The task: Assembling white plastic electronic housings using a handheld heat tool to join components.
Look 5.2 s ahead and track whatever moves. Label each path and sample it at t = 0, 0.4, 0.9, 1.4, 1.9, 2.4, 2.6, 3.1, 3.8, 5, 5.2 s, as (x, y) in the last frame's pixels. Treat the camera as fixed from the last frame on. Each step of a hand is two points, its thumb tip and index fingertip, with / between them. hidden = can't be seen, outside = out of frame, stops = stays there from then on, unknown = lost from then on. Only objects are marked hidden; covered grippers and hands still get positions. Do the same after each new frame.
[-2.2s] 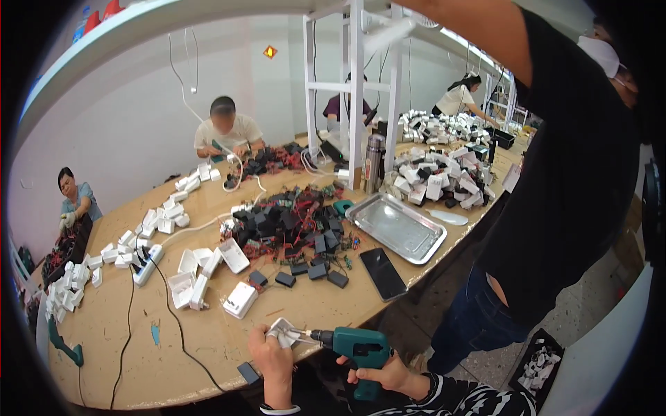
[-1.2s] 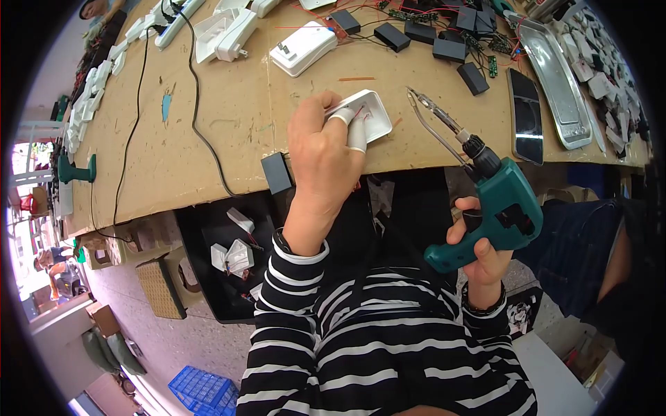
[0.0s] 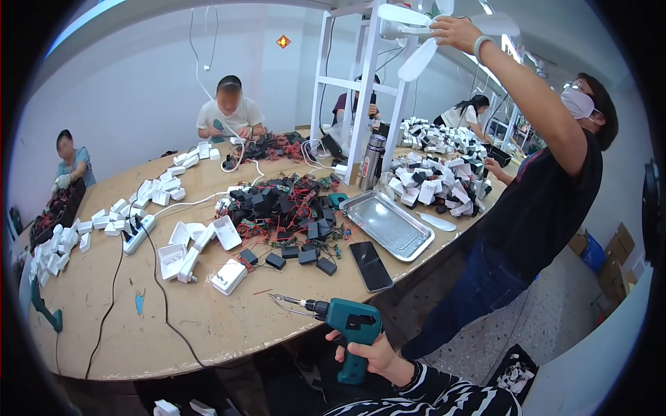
teal soldering gun: (353, 322) (353, 329) (359, 300) (341, 291) (326, 289) (322, 290) (320, 291) (315, 292) (321, 298) (319, 314) (328, 300)
white plastic housing: (229, 276) (229, 276) (224, 281) (237, 308) (279, 312) (276, 313) (275, 313) stops
black module with circuit board and red wires: (248, 257) (248, 257) (248, 257) (248, 257) (248, 257) (248, 257) (241, 262) (220, 271) (226, 332) (231, 334) (232, 334)
left hand: outside/(162, 404) outside/(184, 403) (225, 293)/(204, 271) (239, 322)/(233, 306) (296, 333)/(269, 303) (234, 298)/(223, 291) (231, 274)/(233, 274) (193, 254)/(191, 245) (265, 329)/(265, 320) (265, 339)/(268, 329) (272, 333)/(271, 325)
right hand: (350, 345)/(339, 319) (351, 353)/(340, 321) (361, 320)/(348, 299) (350, 306)/(331, 293) (339, 296)/(314, 290) unknown

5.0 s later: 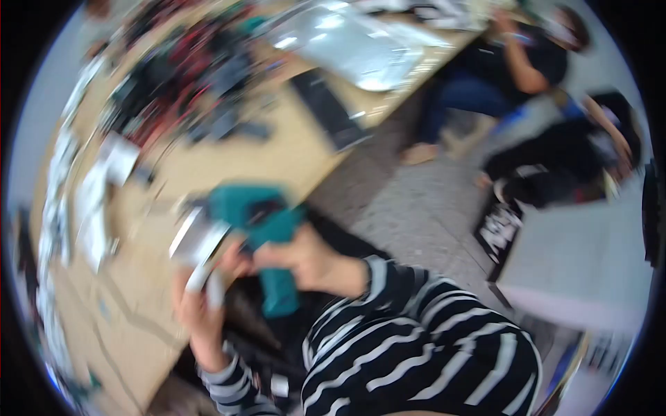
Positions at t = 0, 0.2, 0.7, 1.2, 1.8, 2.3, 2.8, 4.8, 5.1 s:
teal soldering gun: (258, 220) (262, 196) (250, 188) (325, 223) (326, 254) (314, 251) (306, 247) (299, 249) (298, 249)
white plastic housing: (198, 237) (198, 237) (198, 233) (204, 225) (205, 220) stops
black module with circuit board and red wires: (155, 325) (156, 324) (157, 324) (162, 317) (168, 317) stops
left hand: (210, 279)/(205, 268) (213, 269)/(204, 263) (211, 264)/(203, 263) (200, 250)/(197, 252) (198, 244)/(194, 241) (198, 241)/(193, 237) stops
right hand: (257, 255)/(237, 239) (274, 225)/(246, 208) (254, 205)/(235, 187) (319, 274)/(308, 211) (316, 296)/(310, 248) (305, 295)/(298, 247) (301, 292)/(293, 248) (297, 296)/(288, 252) (298, 297)/(288, 255)

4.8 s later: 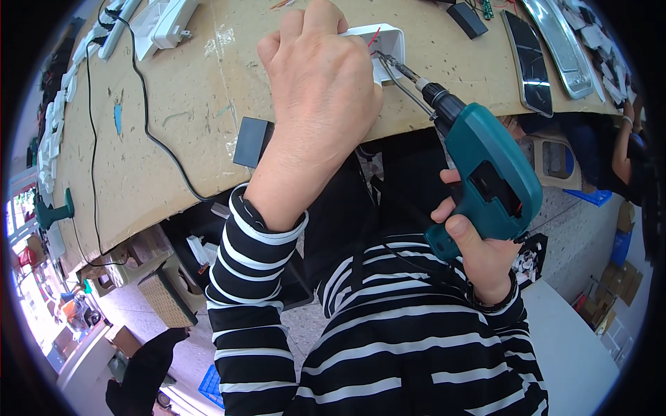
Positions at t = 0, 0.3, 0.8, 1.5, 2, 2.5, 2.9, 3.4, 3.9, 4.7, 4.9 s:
teal soldering gun: (492, 172) (493, 171) (528, 194) (528, 121) (471, 66) (511, 73) (536, 181) (516, 169) (510, 151) (506, 140) (505, 138)
left hand: (353, 66)/(348, 55) (351, 68)/(348, 56) (350, 67)/(351, 56) (347, 87)/(348, 73) (356, 88)/(371, 69) (348, 82)/(356, 71) (349, 56)/(350, 45) (351, 62)/(342, 61) (346, 59)/(341, 50) stops
right hand: (448, 218)/(470, 164) (449, 220)/(469, 166) (485, 244)/(507, 165) (527, 168)/(500, 99) (484, 81)/(433, 48) (521, 104)/(471, 55) (517, 234)/(505, 159) (493, 209)/(488, 148) (485, 192)/(486, 132) (479, 181)/(487, 120) (476, 182)/(488, 119)

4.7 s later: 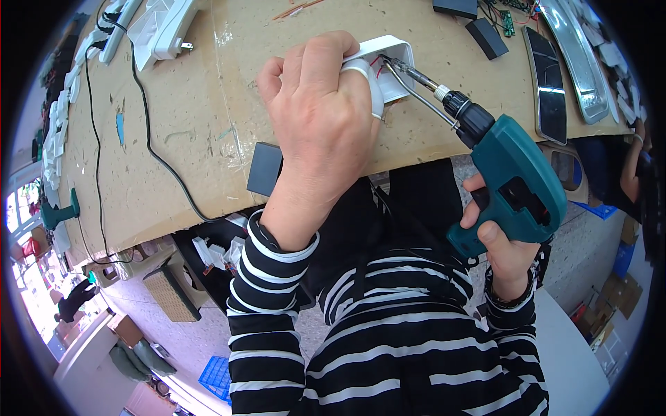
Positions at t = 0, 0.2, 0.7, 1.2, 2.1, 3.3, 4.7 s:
teal soldering gun: (516, 179) (516, 177) (510, 182) (509, 187) (506, 188) (564, 247) (560, 171)
white plastic housing: (379, 69) (379, 69) (379, 70) (380, 70) (380, 71) (277, 127) hidden
black module with circuit board and red wires: (264, 168) (265, 169) (265, 168) (265, 169) (266, 170) (330, 191) hidden
white plastic housing: (147, 37) (147, 37) (147, 37) (147, 37) (147, 37) hidden (125, 70)
left hand: (356, 79)/(351, 72) (358, 78)/(353, 73) (359, 81)/(353, 83) (359, 81)/(353, 83) (359, 84)/(354, 83) (316, 160)/(263, 135) (110, 98)/(108, 71)
right hand: (482, 223)/(499, 153) (480, 223)/(500, 152) (464, 228)/(480, 186) (462, 231)/(483, 179) (459, 233)/(482, 176) (531, 278)/(559, 206) (535, 203)/(545, 141)

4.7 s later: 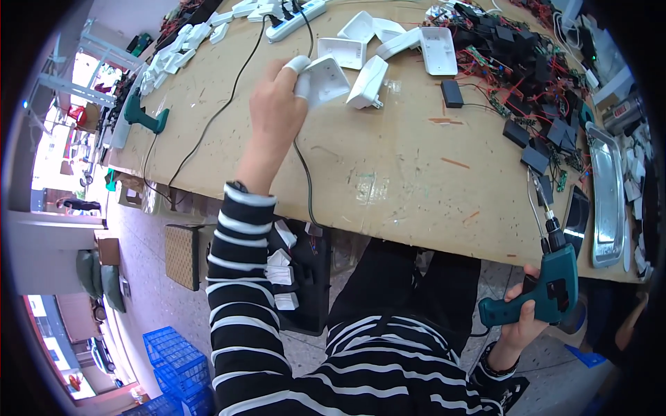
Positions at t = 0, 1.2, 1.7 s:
teal soldering gun: (553, 285) (564, 300) (562, 298)
white plastic housing: (323, 81) (460, 198) (460, 198)
black module with circuit board and red wires: (516, 133) (502, 127) (420, 91)
left hand: (291, 86)/(303, 66) (508, 103)/(500, 99) (379, 44)/(383, 44)
right hand: (529, 300)/(550, 265) (546, 313)/(562, 283) (543, 313)/(562, 278)

